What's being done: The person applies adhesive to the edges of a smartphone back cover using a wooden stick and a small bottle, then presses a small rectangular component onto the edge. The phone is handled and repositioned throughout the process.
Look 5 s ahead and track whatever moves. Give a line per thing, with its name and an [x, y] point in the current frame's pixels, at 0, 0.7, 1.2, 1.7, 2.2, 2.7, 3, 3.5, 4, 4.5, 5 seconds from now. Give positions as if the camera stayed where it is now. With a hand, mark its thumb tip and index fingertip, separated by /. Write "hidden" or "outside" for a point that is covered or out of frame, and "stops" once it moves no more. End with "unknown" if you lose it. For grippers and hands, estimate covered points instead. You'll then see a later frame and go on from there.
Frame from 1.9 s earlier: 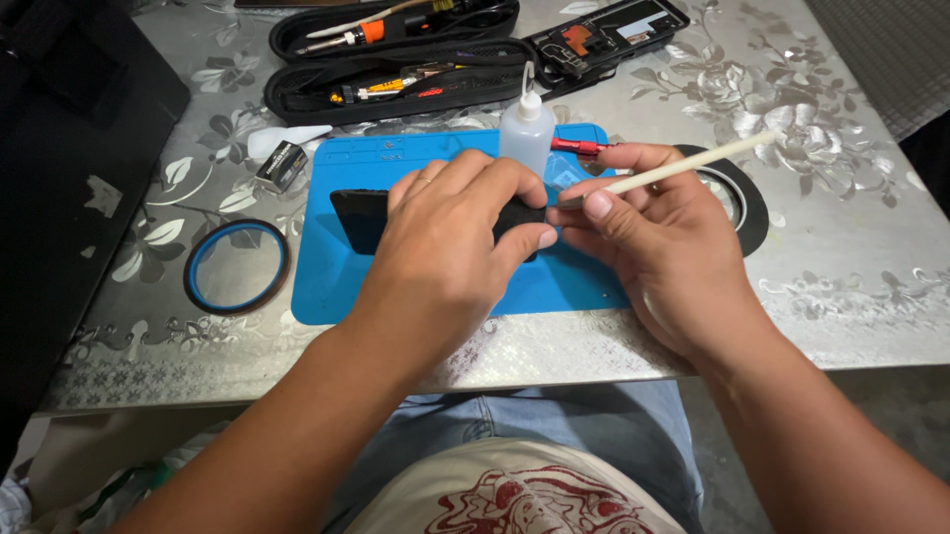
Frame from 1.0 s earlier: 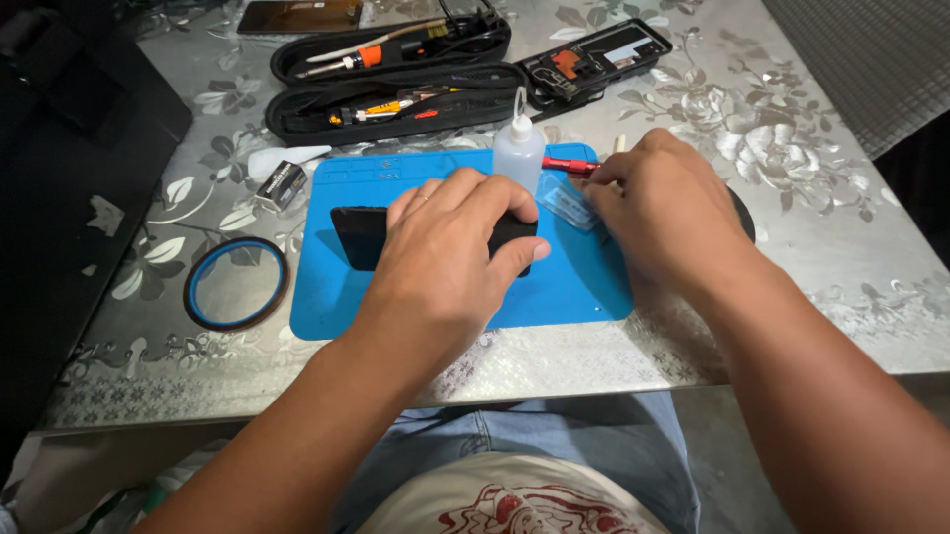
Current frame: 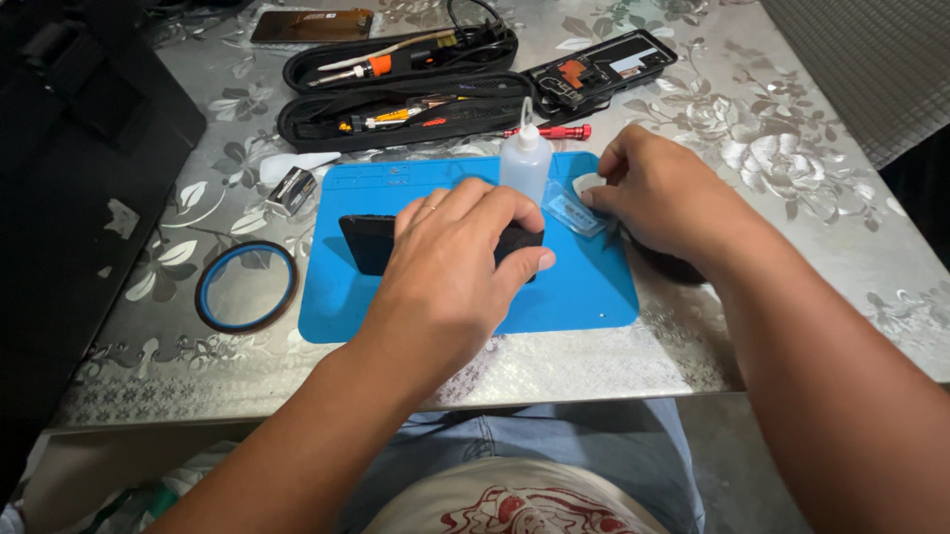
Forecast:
black smartphone: [439, 246] [442, 247] [442, 248] [442, 249] [442, 255] [442, 254] [444, 252] [444, 251] [447, 250] [454, 230] [477, 226]
small metal pry pick: [588, 185] [569, 224] [557, 237] [555, 236] [551, 241] [554, 244] [555, 244] [553, 244] [561, 242] [557, 229] [559, 192]
left hand: [548, 263]/[531, 231] [545, 261]/[534, 230] [545, 260]/[534, 230] [533, 257]/[518, 219] [512, 259]/[508, 229] [499, 252]/[493, 233] [506, 253]/[516, 234] [502, 251]/[524, 244] [506, 257]/[531, 237] [489, 228]/[508, 208] [498, 209]/[511, 191]
right hand: [587, 197]/[611, 171] [581, 239]/[591, 219] [568, 248]/[580, 234] [566, 247]/[566, 233] [567, 245]/[561, 235] [566, 252]/[563, 239] [569, 253]/[568, 239] [568, 252]/[568, 240] [572, 245]/[574, 234] [567, 244]/[570, 225] [574, 206]/[583, 178]

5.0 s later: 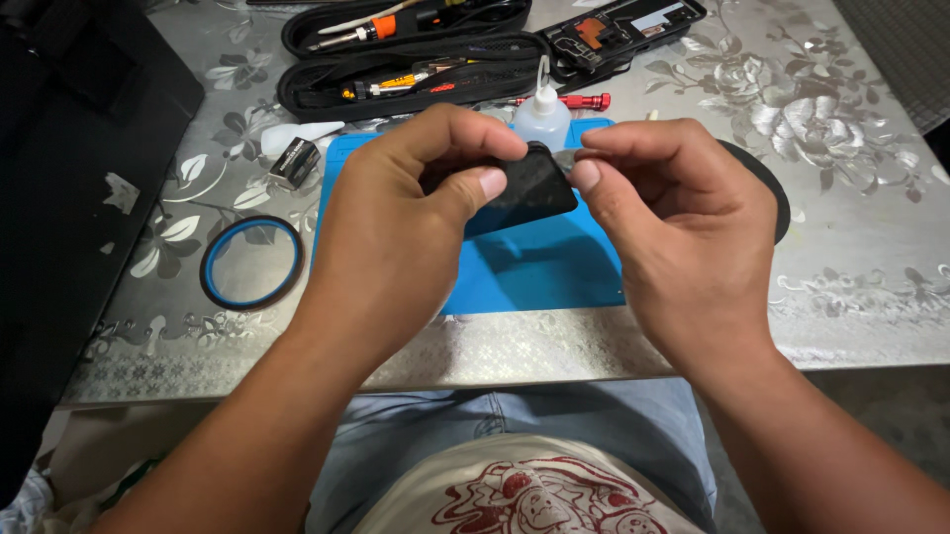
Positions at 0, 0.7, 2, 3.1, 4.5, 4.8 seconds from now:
cream-handled craft knife: [653, 116] [653, 116] [623, 122] [750, 166] [691, 219] [710, 172]
small metal pry pick: [567, 160] [562, 160] [572, 237] stops
left hand: [500, 179]/[514, 160] [495, 184]/[515, 157] [503, 194]/[532, 174] [486, 177]/[510, 157] stops
right hand: [583, 175]/[593, 145] [576, 177]/[581, 151] [609, 172]/[624, 156] [652, 158]/[674, 138] [587, 188]/[613, 168] [601, 179]/[623, 153]

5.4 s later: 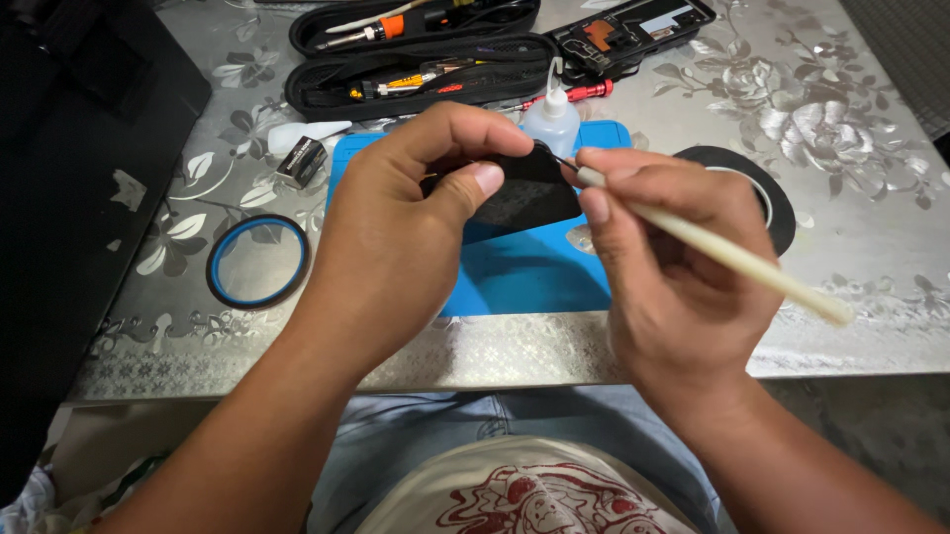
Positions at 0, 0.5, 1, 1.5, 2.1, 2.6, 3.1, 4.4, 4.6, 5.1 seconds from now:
cream-handled craft knife: [704, 240] [670, 270] [658, 282] [656, 279] [668, 260] [636, 281] [657, 252] [702, 197] [696, 215] [648, 266]
left hand: [496, 176]/[522, 154] [496, 174]/[522, 152] [496, 171]/[522, 148] [494, 173]/[519, 147] [490, 165]/[516, 140] [498, 165]/[524, 145] [496, 160]/[520, 137] [485, 162]/[510, 137] stops
right hand: [598, 195]/[626, 176] [577, 199]/[588, 187] [570, 205]/[577, 184] [569, 205]/[574, 182] [574, 192]/[574, 172] [567, 205]/[571, 175] [571, 190]/[571, 171] [594, 176]/[599, 154] [590, 185]/[593, 161] [564, 202]/[565, 178]

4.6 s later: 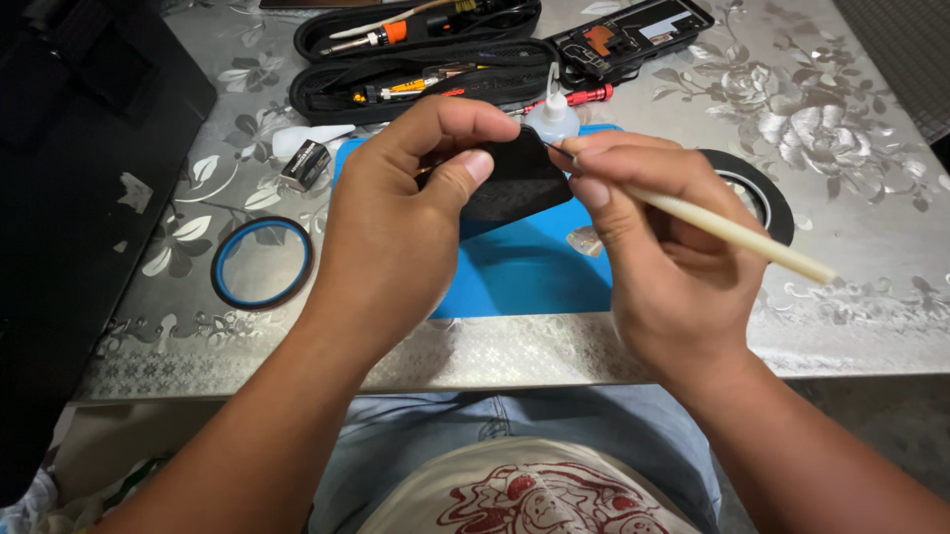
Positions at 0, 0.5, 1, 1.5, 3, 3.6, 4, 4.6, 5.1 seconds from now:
black smartphone: [475, 193] [476, 192] [479, 194] [481, 195] [440, 225] stops
cream-handled craft knife: [692, 212] [645, 261] [652, 258] [674, 231] [625, 274] [673, 197] [665, 193] [666, 195] [672, 205]
left hand: [485, 161]/[510, 136] [487, 161]/[508, 139] [489, 164]/[514, 141] [492, 164]/[517, 142] [491, 204]/[535, 193] [492, 209]/[531, 199] [498, 209]/[510, 202] [490, 212]/[526, 202] [489, 209]/[524, 200]
right hand: [588, 183]/[591, 159] [563, 200]/[563, 176] [566, 193]/[568, 169] [574, 183]/[575, 164] [565, 243]/[559, 207] [594, 206]/[575, 188] [599, 202]/[580, 191] [600, 205]/[581, 192] [596, 207]/[587, 194]

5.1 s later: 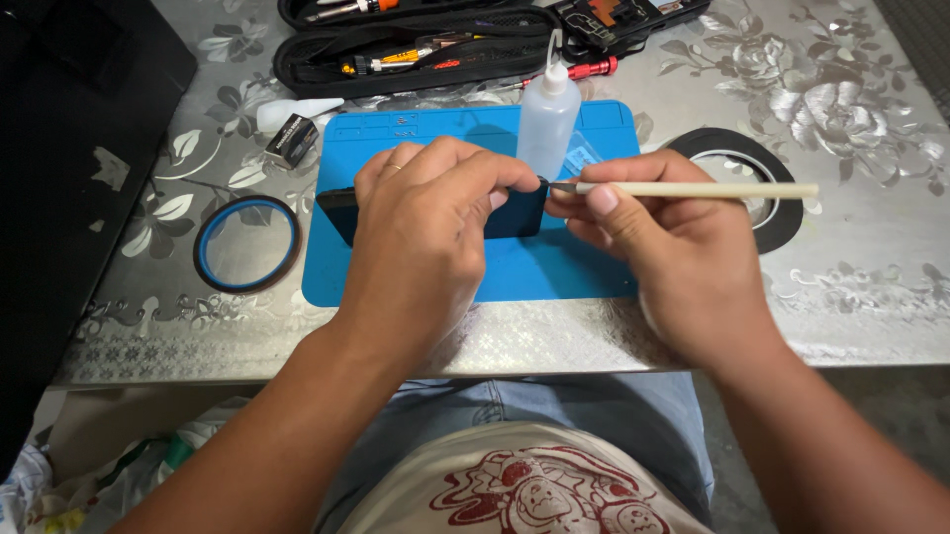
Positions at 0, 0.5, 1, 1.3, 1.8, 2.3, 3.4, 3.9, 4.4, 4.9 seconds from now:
cream-handled craft knife: [683, 190] [670, 231] [652, 249] [631, 264] [654, 243] [662, 222] [623, 269] [646, 251] [685, 163] [677, 181]
left hand: [488, 194]/[526, 185] [486, 193]/[527, 187] [488, 192]/[525, 186] [490, 192]/[527, 184] [493, 195]/[527, 185] [495, 195]/[525, 183] [495, 190]/[525, 183] [502, 189]/[519, 177] [485, 203]/[525, 191] [496, 199]/[510, 195]
right hand: [602, 192]/[592, 178] [587, 215]/[584, 195] [574, 217]/[564, 188] [562, 225]/[557, 196] [574, 218]/[559, 190] [580, 212]/[557, 189] [564, 222]/[558, 197] [572, 213]/[561, 192] [595, 185]/[580, 158] [599, 197]/[588, 181]

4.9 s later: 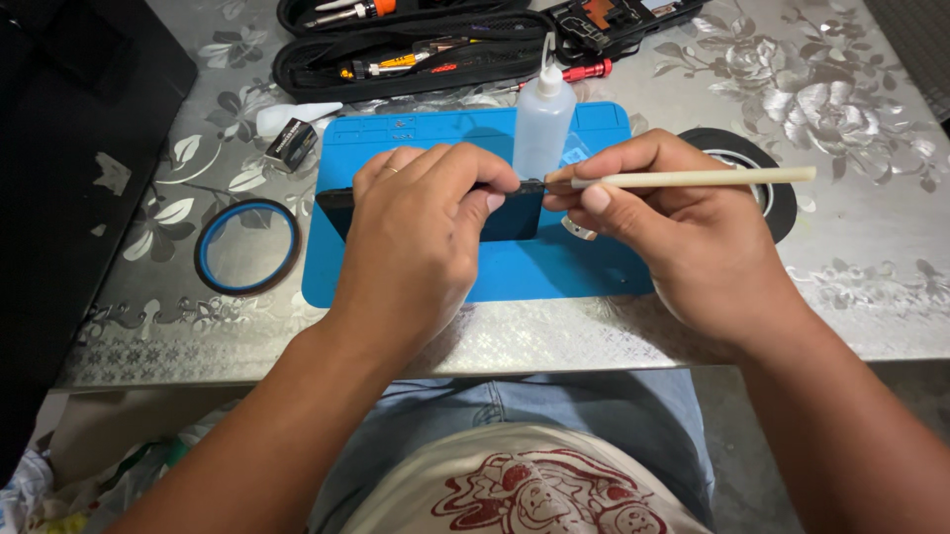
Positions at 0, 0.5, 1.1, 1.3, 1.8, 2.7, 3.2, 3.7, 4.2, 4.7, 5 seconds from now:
black smartphone: [430, 214] [431, 216] [431, 214] [430, 215] [465, 183] [458, 183] [479, 187] [478, 175] [475, 175] [469, 175] [467, 170]
cream-handled craft knife: [672, 178] [677, 182] [686, 186] [684, 191] [681, 207] [644, 225] [698, 183] [706, 227] [689, 223] [686, 227] [697, 242]
left hand: [494, 196]/[507, 193] [491, 199]/[518, 197] [513, 212]/[526, 199] [501, 204]/[523, 194] [478, 161]/[489, 137] [531, 229]/[446, 131] [542, 250]/[478, 118] [542, 238]/[467, 103] [540, 239]/[465, 105] [534, 237]/[462, 101] [531, 226]/[459, 96]
right hand: [596, 194]/[584, 179] [596, 197]/[587, 183] [600, 196]/[595, 178] [595, 193]/[591, 184] [609, 178]/[591, 147] [538, 199]/[531, 173] [602, 140]/[580, 93] [592, 186]/[585, 155] [573, 192]/[566, 156] [569, 195]/[559, 162] [584, 187]/[586, 166]

